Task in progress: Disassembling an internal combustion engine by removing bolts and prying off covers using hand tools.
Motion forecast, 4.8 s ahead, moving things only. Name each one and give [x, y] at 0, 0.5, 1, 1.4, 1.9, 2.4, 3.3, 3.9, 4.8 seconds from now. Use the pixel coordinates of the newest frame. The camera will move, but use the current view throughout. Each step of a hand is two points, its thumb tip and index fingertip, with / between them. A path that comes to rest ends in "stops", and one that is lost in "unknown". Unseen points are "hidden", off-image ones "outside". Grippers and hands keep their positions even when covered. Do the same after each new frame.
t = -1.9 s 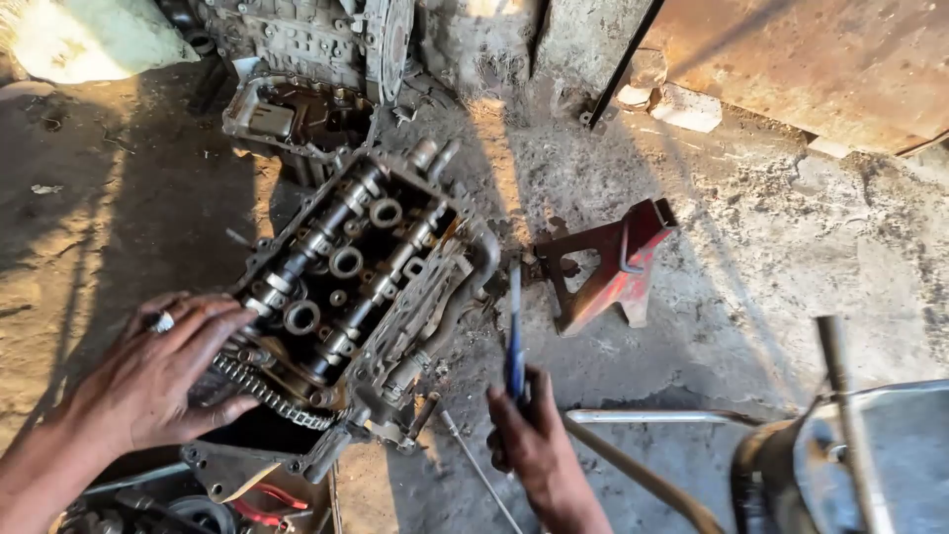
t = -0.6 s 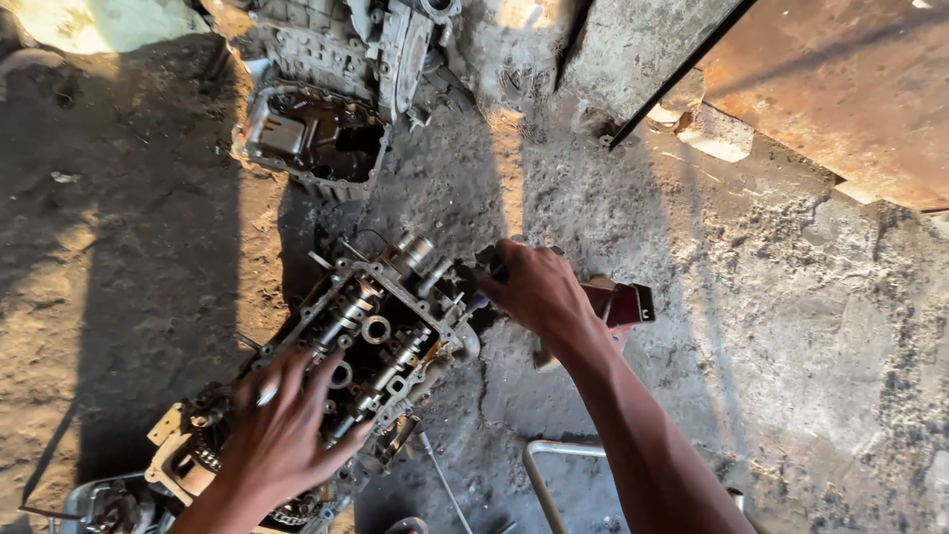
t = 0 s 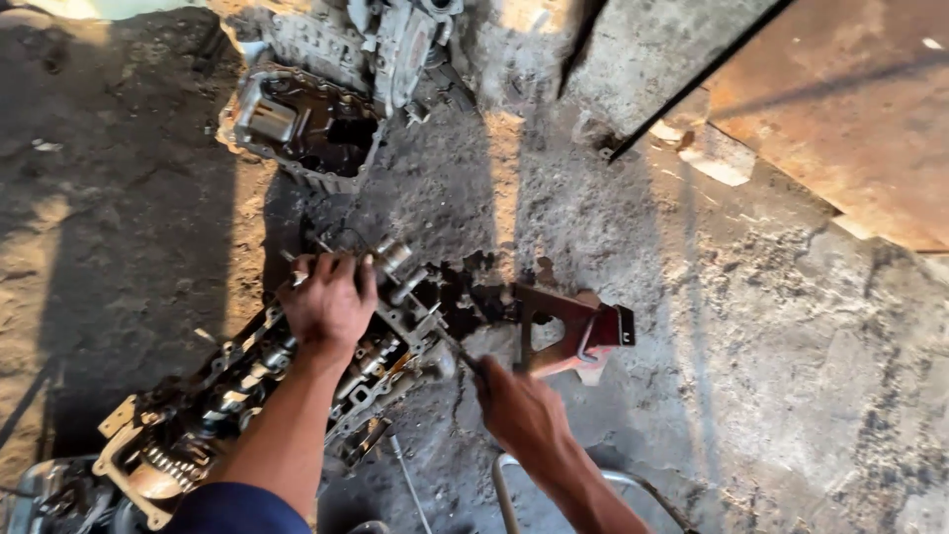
blue-handled screwdriver: [469, 360] [476, 327] [424, 305] [467, 293] [454, 313] [455, 312] [467, 488] [421, 512] [365, 521]
engine block with exposed camshafts: [297, 383] [300, 385] [301, 379] [284, 376] [289, 376] [286, 380] [297, 381] [308, 389] [291, 402]
left hand: [364, 263]/[351, 274] [359, 263]/[350, 275] [358, 265]/[349, 273] [353, 265]/[346, 274] [355, 266]/[348, 274] [357, 266]/[348, 272] [371, 269]/[352, 268] [387, 297]/[358, 235] [349, 399]/[359, 333]
right hand: [478, 384]/[480, 383] [490, 335]/[490, 332] [458, 346]/[456, 352] [471, 270]/[485, 263] [455, 301]/[464, 283] [453, 302]/[469, 275] [482, 531]/[489, 493] outside outside/[378, 522]

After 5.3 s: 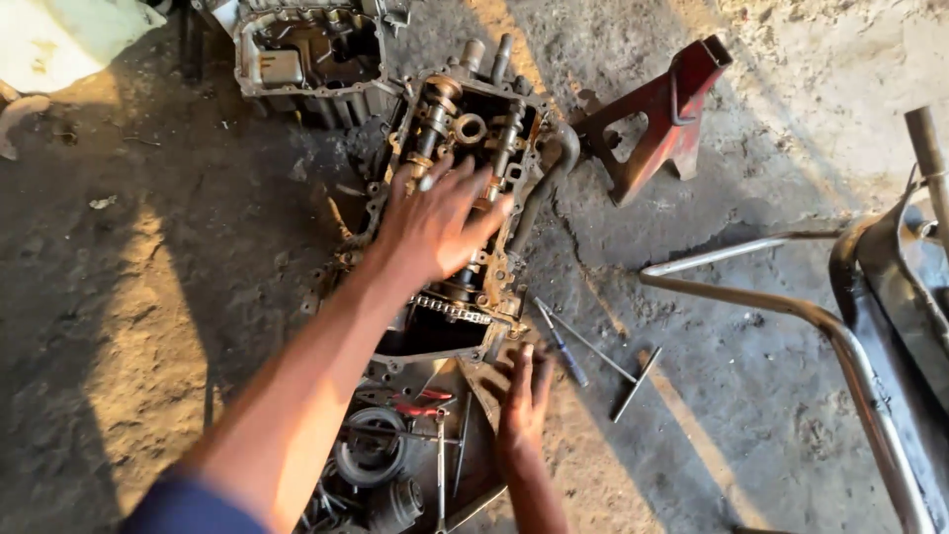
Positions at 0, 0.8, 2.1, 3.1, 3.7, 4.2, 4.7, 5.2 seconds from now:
engine block with exposed camshafts: [449, 208] [448, 224] [475, 197] [474, 116] [482, 114] [485, 118] [497, 121] [484, 122]
metal timing cover with hose: [430, 344] [430, 344] [479, 256] [454, 198] [470, 197] [475, 205] [496, 210] [475, 208]
left hand: [509, 200]/[491, 165] [499, 296]/[472, 287] [543, 59]/[514, 94] [555, 11]/[503, 49] [553, 10]/[514, 54] [548, 29]/[512, 64] [595, 38]/[556, 62] [553, 48]/[513, 68]
right hand: [483, 395]/[525, 356] [510, 311]/[491, 302] [558, 152]/[568, 172] [529, 110]/[537, 111] [560, 89]/[546, 103] [566, 91]/[561, 109] [567, 120]/[558, 128] [556, 120]/[531, 141]

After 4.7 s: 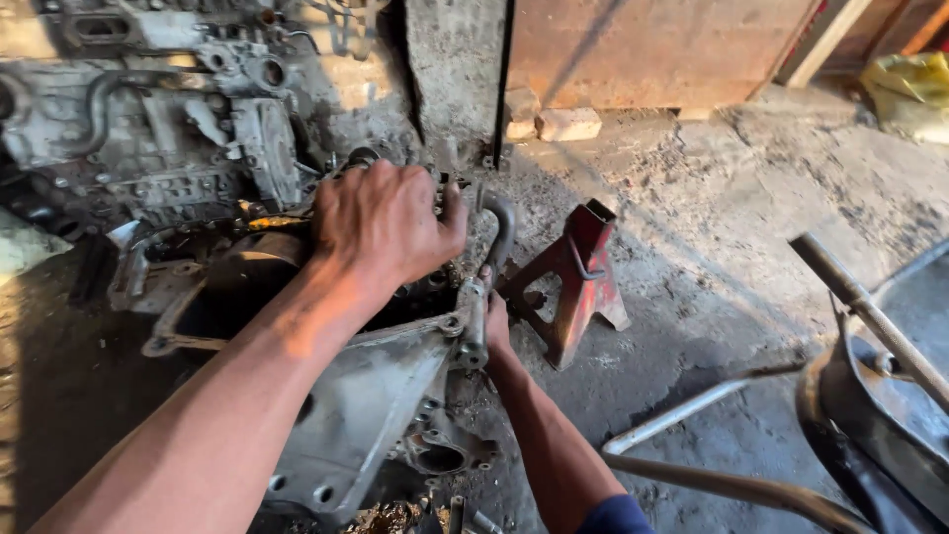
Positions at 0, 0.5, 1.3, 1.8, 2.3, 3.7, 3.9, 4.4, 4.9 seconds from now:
blue-handled screwdriver: outside outside outside outside outside [457, 480] [458, 478] [448, 498] [474, 465]
engine block with exposed camshafts: [378, 297] [361, 300] [348, 310] [354, 319] [343, 310] [363, 288] [361, 290] [366, 312] [368, 318]
metal timing cover with hose: [356, 415] [319, 419] [303, 424] [326, 420] stops
left hand: [447, 197]/[412, 226] [402, 212]/[365, 238] [399, 210]/[354, 242] [418, 195]/[358, 230] [408, 195]/[351, 231] [372, 171]/[323, 216] [380, 180]/[333, 218] [408, 184]/[360, 218] [413, 187]/[363, 219]
right hand: [475, 286]/[470, 294] [459, 287]/[442, 312] [457, 287]/[454, 279] [509, 460]/[510, 454] outside [467, 475]/[475, 510] [472, 465]/[485, 502] [471, 479]/[480, 520] [477, 448]/[493, 476]

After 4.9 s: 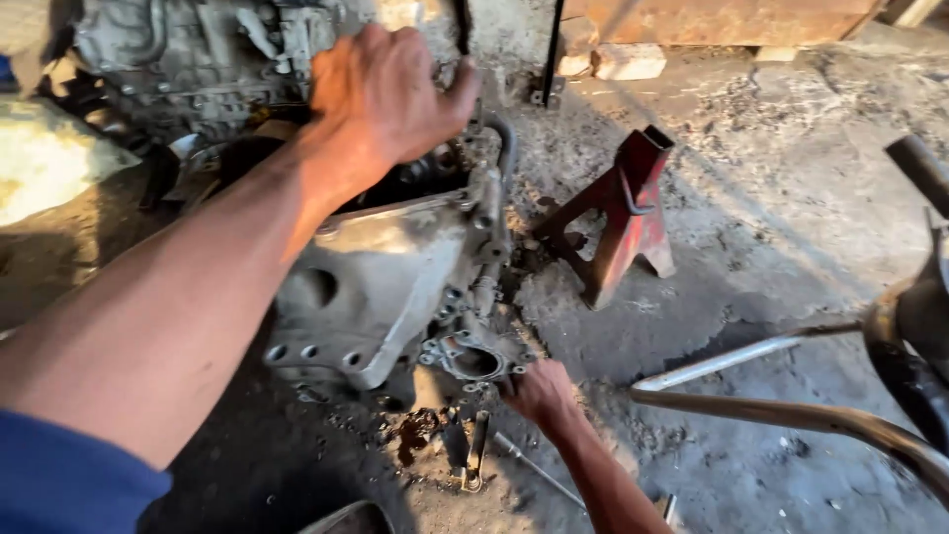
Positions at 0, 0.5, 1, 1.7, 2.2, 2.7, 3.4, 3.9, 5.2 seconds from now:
blue-handled screwdriver: [506, 386] [492, 396] [481, 406] [508, 447] stops
engine block with exposed camshafts: [415, 200] [408, 189] [409, 193] [393, 196] [388, 196] [366, 181] [361, 159] [351, 165] [361, 177]
metal timing cover with hose: [378, 297] [378, 297] [378, 297] [378, 297] [381, 280] [375, 249] [356, 255] [363, 259] [379, 263]
left hand: [470, 57]/[416, 89] [456, 50]/[413, 79] [454, 52]/[412, 85] [475, 55]/[435, 85] [498, 16]/[476, 47] outside [375, 1]/[366, 71] outside [268, 315]/[262, 308]
right hand: [510, 370]/[524, 397] [501, 379]/[512, 413] [497, 390]/[501, 418] [513, 213]/[511, 222] [429, 28]/[440, 61] outside outside/[415, 22] [393, 12]/[416, 44] [346, 10]/[382, 51]

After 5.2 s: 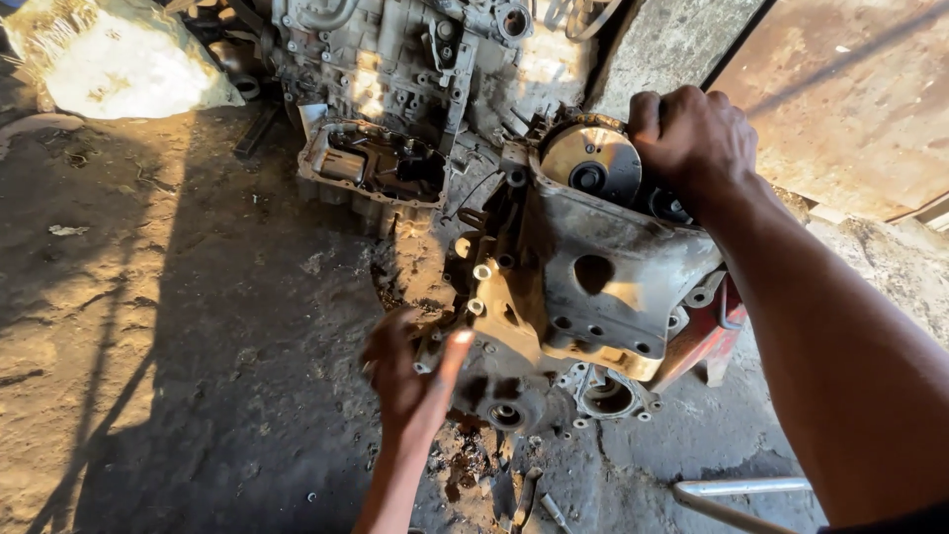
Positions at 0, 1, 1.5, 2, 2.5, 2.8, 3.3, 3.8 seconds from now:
engine block with exposed camshafts: [578, 237] [581, 233] [572, 246] [579, 257] [572, 279] [574, 290] [572, 290] [569, 296]
metal timing cover with hose: [564, 319] [563, 324] [556, 353] [494, 374] [473, 391] [480, 406] [546, 475] [450, 468]
left hand: [462, 337]/[419, 317] [426, 394]/[424, 413] [417, 435]/[456, 434] [440, 436]/[466, 421] [396, 433]/[336, 396] [485, 364]/[442, 342] [562, 392]/[551, 433] [491, 500]/[524, 493]
right hand: [646, 102]/[663, 147] [648, 111]/[666, 152] [642, 127]/[663, 172] [635, 120]/[662, 173] [638, 130]/[656, 185] [638, 130]/[655, 186] [628, 123]/[648, 166] [630, 130]/[657, 169]

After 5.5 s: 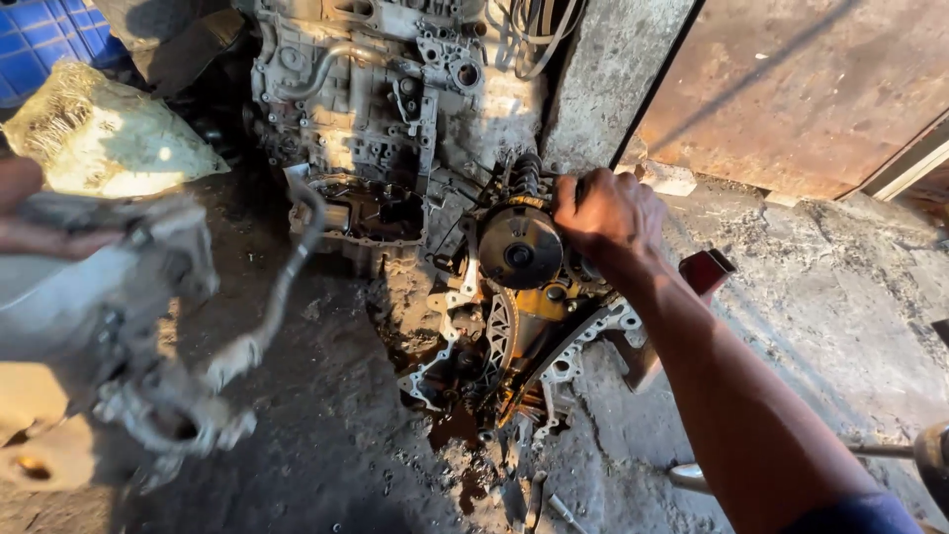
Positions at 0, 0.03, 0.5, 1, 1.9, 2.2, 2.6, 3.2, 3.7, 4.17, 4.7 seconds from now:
engine block with exposed camshafts: [526, 304] [524, 307] [512, 300] [518, 310] [508, 344] [509, 337] [497, 335] [517, 322] [525, 294] [530, 261] [532, 229]
metal timing cover with hose: [108, 327] [101, 324] [254, 297] [263, 386] [190, 373] [168, 355] [176, 355] stops
right hand: [565, 173]/[585, 210] [565, 173]/[582, 212] [551, 172]/[582, 210] [562, 197]/[593, 235] [561, 250]/[601, 273] [558, 233]/[585, 262] [561, 219]/[575, 275] [570, 191]/[578, 236] [575, 153]/[588, 189] [567, 110]/[591, 147] [565, 84]/[590, 125]

